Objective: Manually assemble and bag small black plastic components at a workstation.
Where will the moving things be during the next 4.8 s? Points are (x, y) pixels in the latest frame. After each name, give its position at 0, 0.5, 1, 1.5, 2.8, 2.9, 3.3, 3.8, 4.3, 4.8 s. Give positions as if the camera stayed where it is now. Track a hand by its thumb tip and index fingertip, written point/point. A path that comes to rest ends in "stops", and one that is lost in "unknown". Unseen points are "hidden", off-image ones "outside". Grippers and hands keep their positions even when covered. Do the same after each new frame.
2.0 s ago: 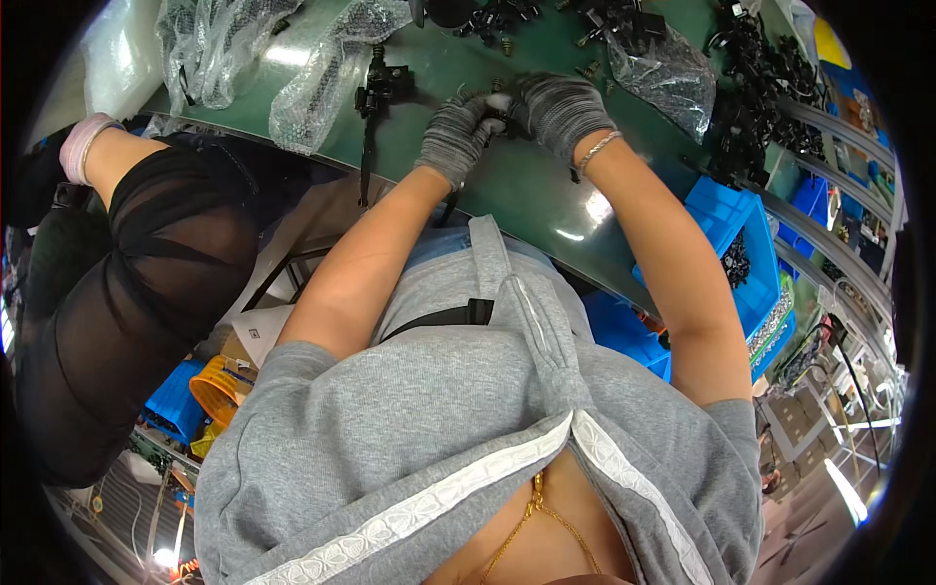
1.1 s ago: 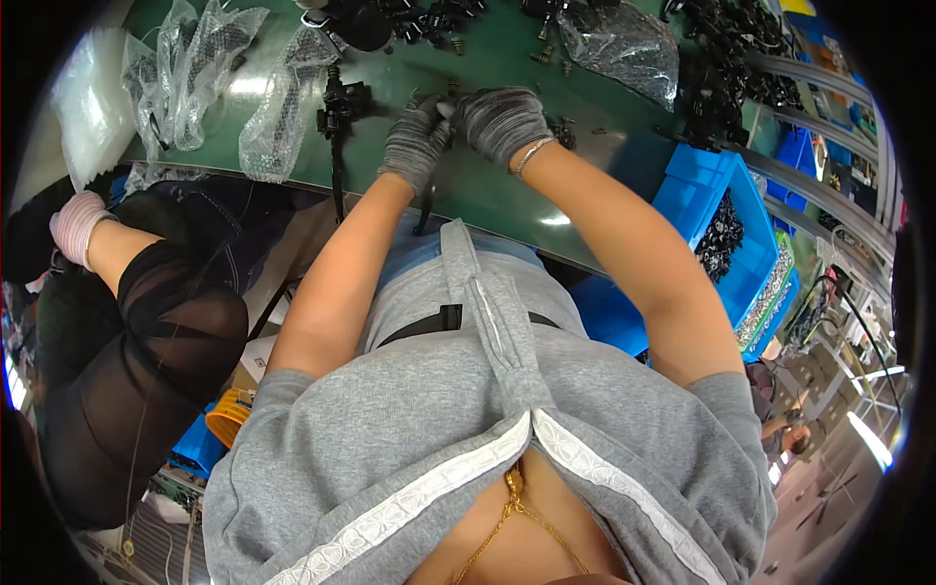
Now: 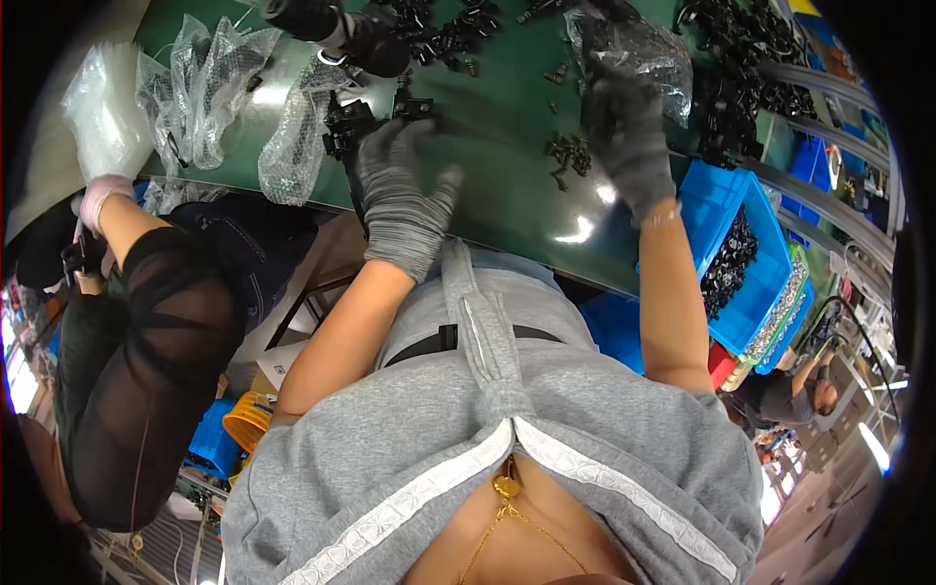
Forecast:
black brake lever assembly: (610, 99) (524, 165) (461, 138) (475, 140) (478, 144) (478, 143) (478, 142) (487, 145) stops
small black clamp: hidden hidden hidden (509, 93) (512, 96) (491, 111) (491, 137) (507, 140) (507, 149) (509, 149)
left hand: (449, 174)/(423, 122) (498, 182)/(494, 150) (467, 178)/(431, 157) (478, 160)/(475, 134) (481, 162)/(475, 136) (478, 164)/(475, 136) (468, 136)/(468, 128) (495, 154)/(483, 134) stops
right hand: (593, 116)/(593, 80) (579, 151)/(574, 119) (465, 41)/(469, 18) (527, 98)/(537, 88) (499, 108)/(499, 93) (484, 130)/(483, 112) (474, 158)/(470, 127) (500, 157)/(507, 133) (555, 110)/(563, 90) (521, 132)/(520, 117)

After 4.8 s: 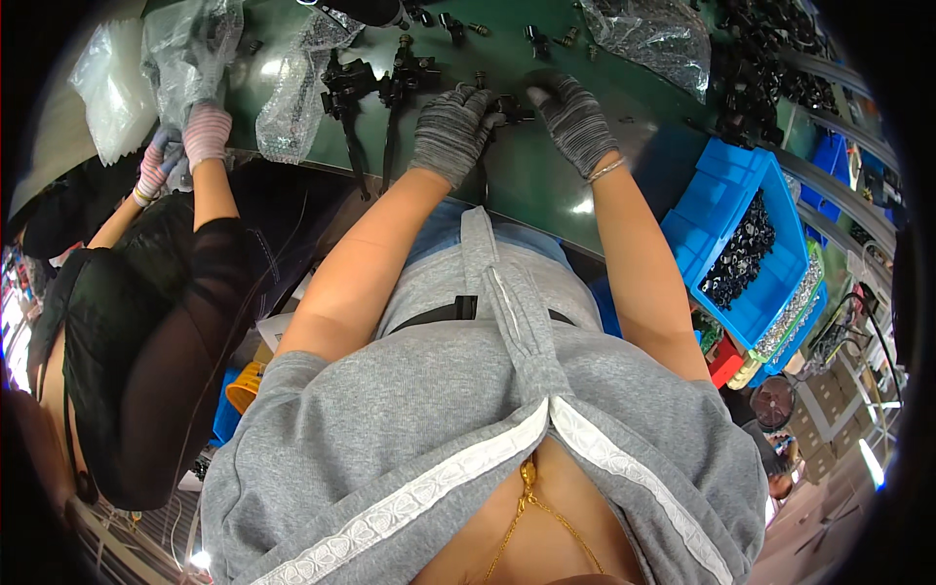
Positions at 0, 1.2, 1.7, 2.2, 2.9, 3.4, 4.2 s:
right hand: (529, 94)/(528, 80) (521, 86)/(529, 85) (525, 107)/(524, 98) (522, 117)/(524, 104) (513, 116)/(518, 102) (630, 108)/(642, 107) (502, 111)/(499, 89)

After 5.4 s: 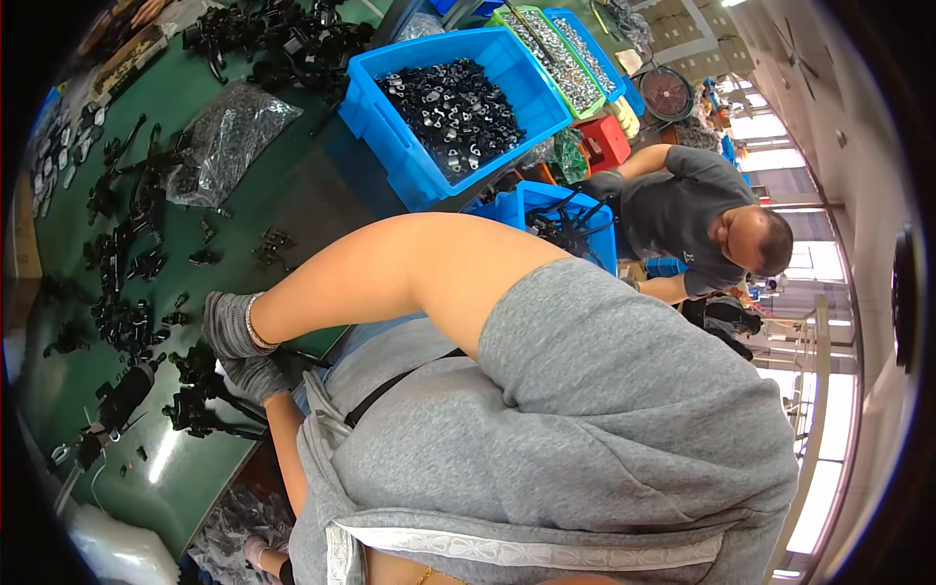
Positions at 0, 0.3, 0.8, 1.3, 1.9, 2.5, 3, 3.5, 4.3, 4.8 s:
black brake lever assembly: hidden hidden hidden hidden (273, 305) (281, 296) (282, 297) (284, 292) (244, 332) (191, 359)
small black clamp: hidden hidden hidden hidden hidden hidden hidden (284, 285) (241, 321) (180, 343)
small black clamp: (203, 257) (203, 257) (203, 257) (203, 257) (203, 257) (203, 257) (203, 257) (203, 257) (237, 239) (223, 258)
left hand: (229, 345)/(226, 325) (227, 339)/(228, 316) (223, 440)/(212, 427) (209, 440)/(196, 423) (287, 286)/(273, 279) (301, 275)/(282, 276) (295, 277)/(284, 275) (301, 277)/(284, 279) (262, 327)/(250, 329) (259, 347)/(228, 373)
right hand: (238, 314)/(224, 298) (239, 310)/(226, 293) (224, 317)/(215, 300) (246, 349)/(241, 335) (292, 283)/(288, 280) (282, 272)/(271, 267) (298, 274)/(295, 272) (289, 259)/(282, 249) (252, 227)/(245, 214) (245, 206)/(237, 187)

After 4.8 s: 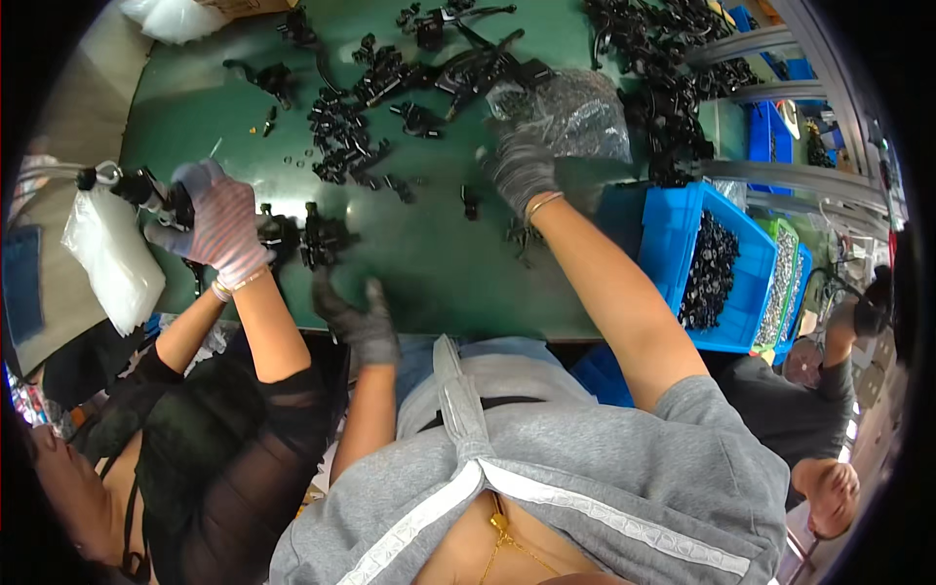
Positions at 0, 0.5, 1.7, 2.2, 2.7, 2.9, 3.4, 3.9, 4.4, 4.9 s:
black brake lever assembly: hidden hidden (541, 120) (476, 212) (444, 248) (449, 253) (423, 254) (382, 258) (353, 265) (338, 289)
black brake lever assembly: hidden hidden (553, 122) (537, 221) (464, 210) (459, 216) (459, 216) (459, 216) (459, 216) (451, 204)
black brake lever assembly: hidden hidden (550, 150) (531, 247) (491, 255) (503, 278) stops
black brake lever assembly: hidden hidden (417, 105) (417, 105) (417, 105) (417, 105) (435, 106) (426, 251) (413, 258) (388, 240)
left hand: (375, 276)/(325, 267) (416, 274)/(400, 251) (431, 263)/(418, 240) (398, 250)/(404, 242) (421, 252)/(385, 235) (421, 249)/(392, 226) (411, 265)/(390, 249) (403, 264)/(374, 245) (378, 267)/(349, 249) (357, 295)/(330, 274)
right hand: (484, 150)/(492, 125) (456, 18)/(472, 29) (500, 39)/outside (488, 314)/(474, 316) (456, 327)/(444, 323) (456, 160)/(442, 148) (459, 124)/(467, 109) (462, 281)/(462, 257) (448, 286)/(449, 257) (448, 253)/(430, 240)

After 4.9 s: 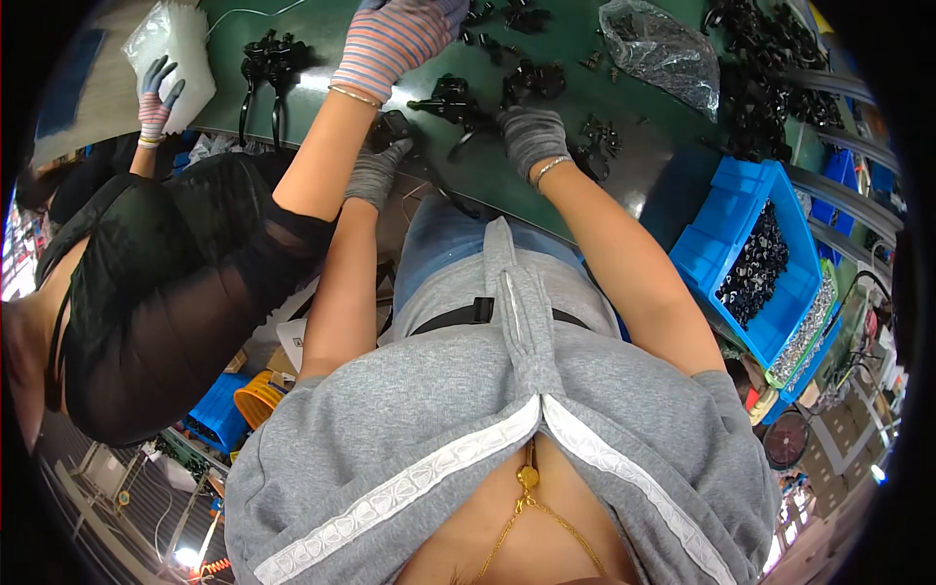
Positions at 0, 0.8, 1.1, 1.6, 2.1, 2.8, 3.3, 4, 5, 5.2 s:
black brake lever assembly: (392, 132) (406, 115) (424, 90) (425, 90) (425, 84) (408, 94) stops
black brake lever assembly: (535, 82) (528, 76) (536, 77) (532, 77) (507, 72) (497, 81) stops
black brake lever assembly: (589, 161) (589, 161) (589, 161) (589, 161) (581, 157) (569, 153) (571, 133) (528, 122) (538, 131) (541, 130)
small black clamp: (554, 80) (554, 80) (554, 80) (554, 80) (554, 80) (554, 80) (554, 80) (554, 80) (563, 115) (553, 120)
left hand: (409, 144)/(389, 118) (425, 122)/(412, 99) (446, 96)/(430, 73) (448, 108)/(438, 72) (444, 110)/(433, 67) (484, 147)/(481, 112) (518, 139)/(507, 110) (542, 141)/(538, 128) (532, 150)/(524, 115) (536, 150)/(528, 112)
right hand: (516, 131)/(501, 116) (495, 128)/(507, 114) (498, 141)/(519, 126) (486, 94)/(500, 102) (495, 108)/(516, 104) (515, 180)/(526, 161) (547, 174)/(561, 168) (579, 176)/(561, 151) (548, 117)/(547, 117) (547, 119)/(546, 122)

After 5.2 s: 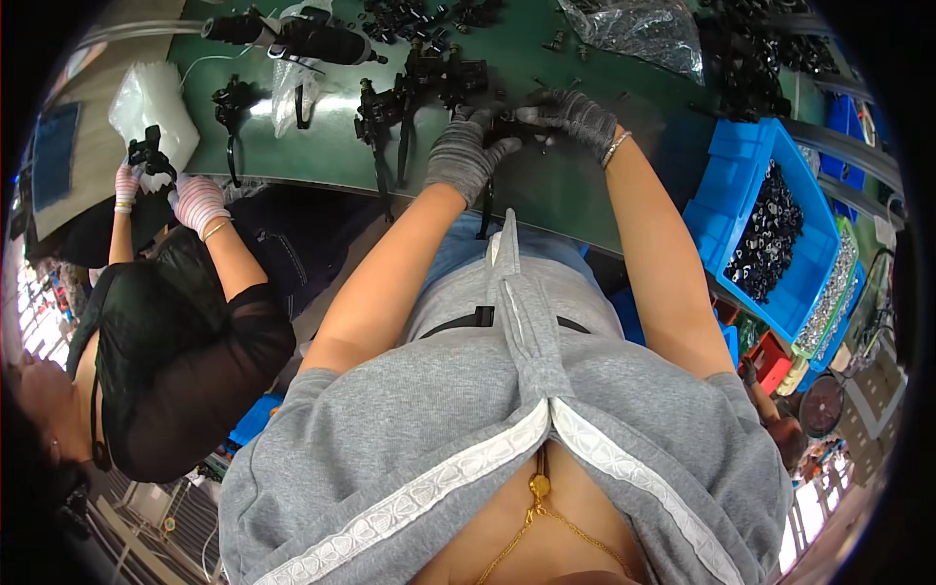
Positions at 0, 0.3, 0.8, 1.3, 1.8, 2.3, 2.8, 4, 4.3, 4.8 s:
right hand: (517, 113)/(519, 114) (515, 122)/(522, 118) (543, 158)/(555, 141) (528, 118)/(528, 116) (531, 116)/(535, 111) (536, 125)/(532, 113) (529, 98)/(544, 95) (543, 85)/(531, 63) (520, 94)/(510, 75) (519, 124)/(512, 109)

